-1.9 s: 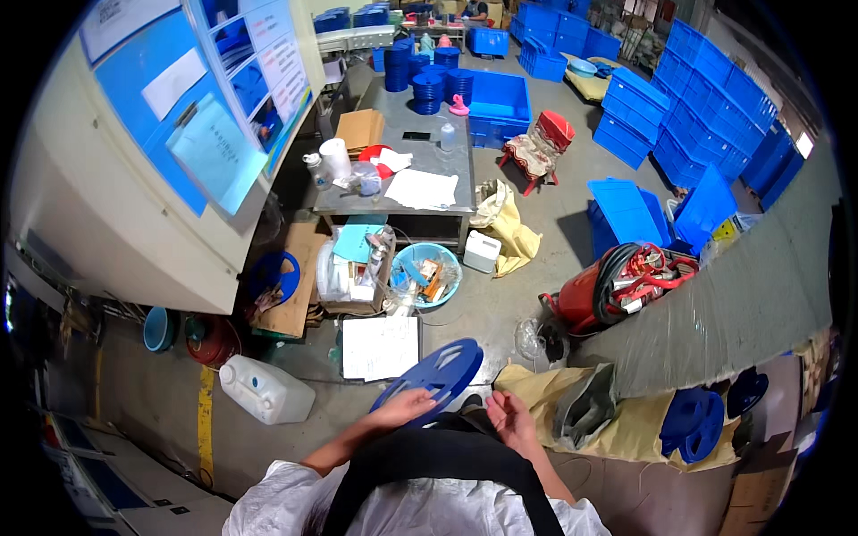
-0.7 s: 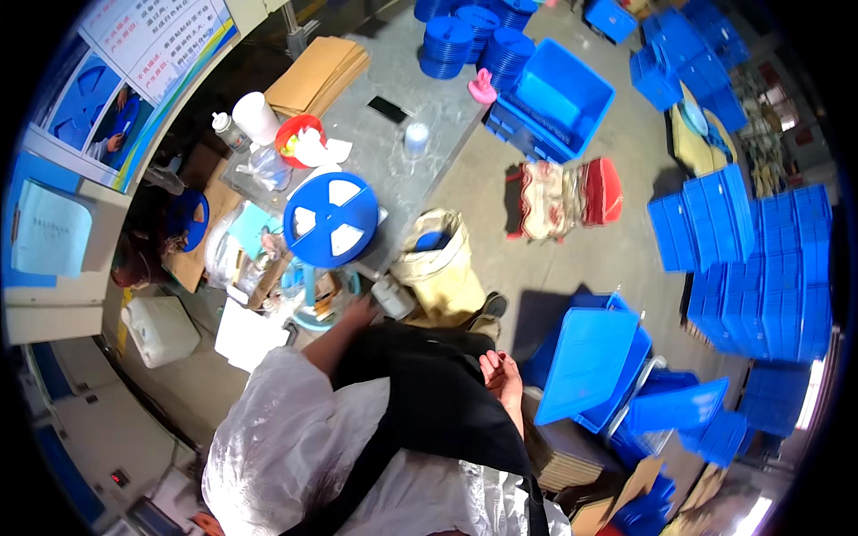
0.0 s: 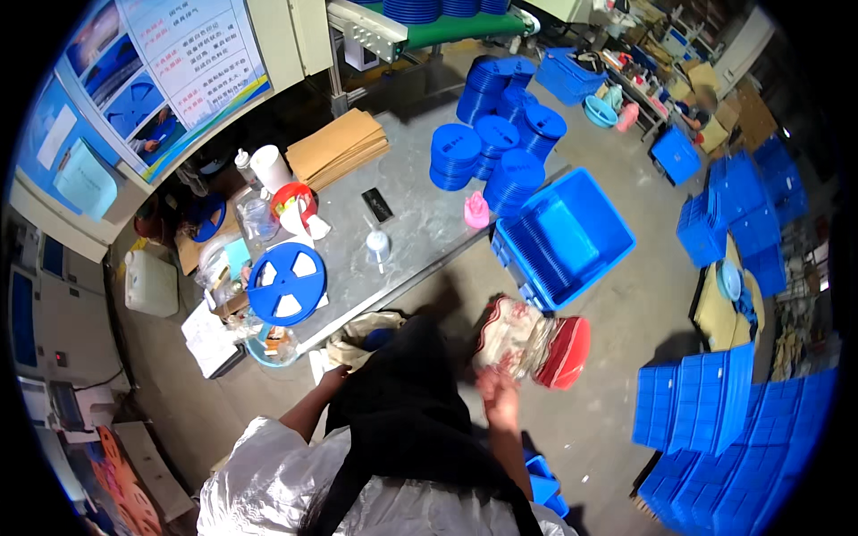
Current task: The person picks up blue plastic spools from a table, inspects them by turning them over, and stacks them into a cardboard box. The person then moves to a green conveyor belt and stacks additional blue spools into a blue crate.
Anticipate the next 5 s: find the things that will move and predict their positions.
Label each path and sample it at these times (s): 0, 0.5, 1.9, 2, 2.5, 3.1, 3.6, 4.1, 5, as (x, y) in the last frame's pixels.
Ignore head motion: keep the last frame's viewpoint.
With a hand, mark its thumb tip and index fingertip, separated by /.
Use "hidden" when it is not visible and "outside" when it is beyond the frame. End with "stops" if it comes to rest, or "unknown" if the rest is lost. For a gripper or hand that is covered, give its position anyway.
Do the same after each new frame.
small blue spool: hidden outside outside outside outside (430, 1) outside outside (483, 21)
left hand: (353, 377)/(348, 368) (421, 203)/(418, 194) outside/(420, 3) outside/(419, 4) outside/(421, 5) (417, 2)/(415, 7) outside/(420, 3) outside/(419, 1) (455, 9)/(450, 14)
right hand: (502, 370)/(495, 367) (505, 230)/(499, 231) (459, 14)/(460, 16) (458, 14)/(459, 16) (456, 14)/(457, 16) (463, 17)/(461, 16) (458, 16)/(460, 18) (468, 10)/(471, 14) (517, 25)/(520, 27)

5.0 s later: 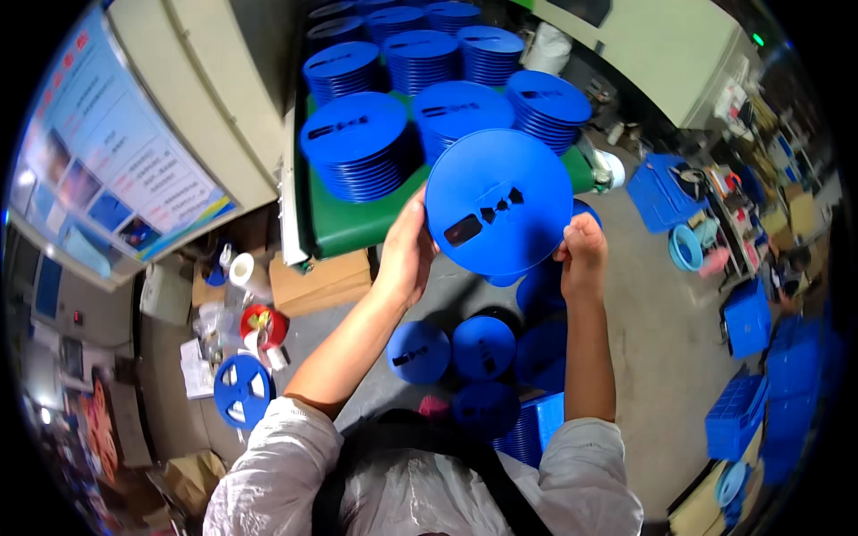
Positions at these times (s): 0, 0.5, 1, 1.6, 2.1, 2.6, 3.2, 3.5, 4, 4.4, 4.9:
small blue spool: (499, 202) (298, 422) (294, 465) hidden hidden hidden hidden hidden hidden hidden hidden
stack of small blue spools: (459, 117) (459, 117) (459, 117) (459, 117) (457, 124) (469, 133) (405, 76) (347, 98) (358, 103) (459, 135) (543, 287)
stack of small blue spools: (357, 146) (357, 146) (357, 146) (357, 146) (357, 146) (357, 146) (357, 146) (357, 146) (368, 165) (448, 209) (490, 321)
left hand: (415, 199)/(432, 183) (293, 446)/(292, 437) (288, 472)/(293, 487) (324, 383)/(313, 360) (421, 150)/(411, 149) (423, 144)/(421, 150) (358, 108)/(347, 112) (295, 118)/(297, 122) (302, 127)/(330, 125) (375, 153)/(413, 150) (472, 291)/(479, 277)
right hand: (564, 226)/(568, 233) (390, 369)/(390, 374) (359, 404)/(362, 407) (475, 339)/(472, 339) (511, 124)/(508, 131) (511, 139)/(512, 137) (488, 86)/(481, 75) (416, 67)/(409, 74) (422, 90)/(391, 103) (529, 130)/(495, 130) (581, 300)/(561, 292)

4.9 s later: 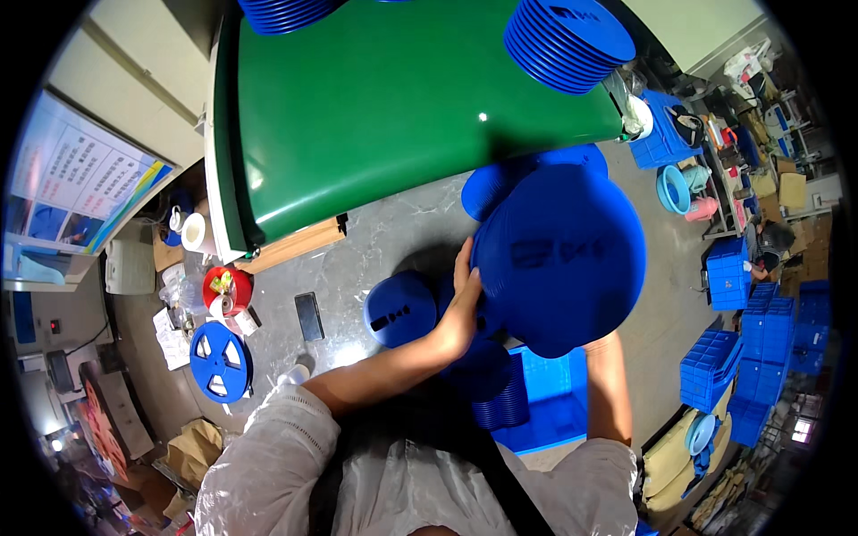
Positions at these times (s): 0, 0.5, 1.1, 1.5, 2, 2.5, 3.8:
stack of small blue spools: (558, 257) (481, 238) (433, 245) (424, 255) (427, 227) stops
stack of small blue spools: (488, 288) hidden hidden hidden hidden hidden (418, 235)
stack of small blue spools: (568, 40) (568, 40) (568, 40) (568, 40) (568, 40) (553, 31) (357, 367)
left hand: (471, 263)/(475, 236) (423, 233)/(424, 216) (393, 207)/(405, 210) (382, 211)/(394, 214) (407, 240)/(411, 239) (506, 2)/(503, 15) (339, 382)/(332, 367)
right hand: (595, 268)/(570, 253) (492, 238)/(489, 222) (460, 214)/(451, 205) (456, 208)/(444, 209) (585, 199)/(554, 214) (617, 47)/(598, 48) (386, 361)/(388, 345)

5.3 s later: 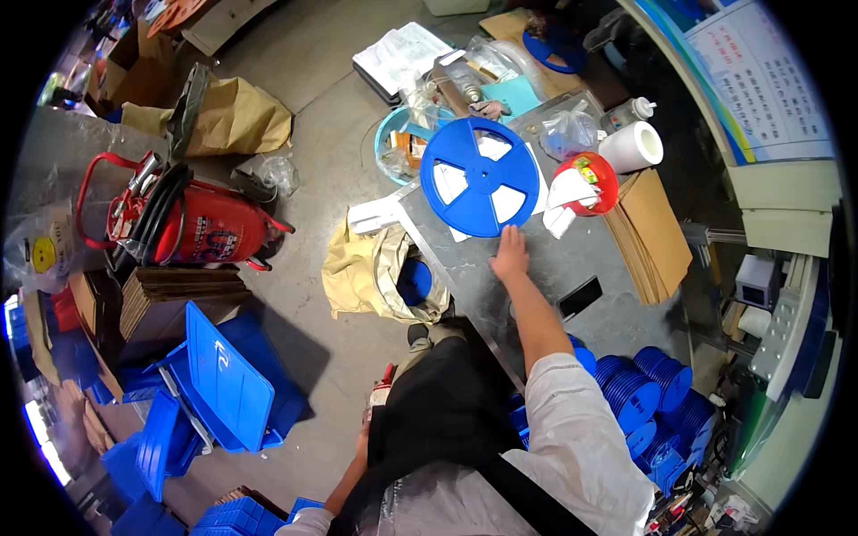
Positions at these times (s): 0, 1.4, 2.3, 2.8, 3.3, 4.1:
large blue reel with three cutouts: (480, 177) (234, 81) outside outside outside outside
left hand: (369, 414)/(381, 412) (207, 247)/(213, 236) outside unknown
right hand: (501, 255)/(514, 227) (240, 133)/(234, 131) outside unknown

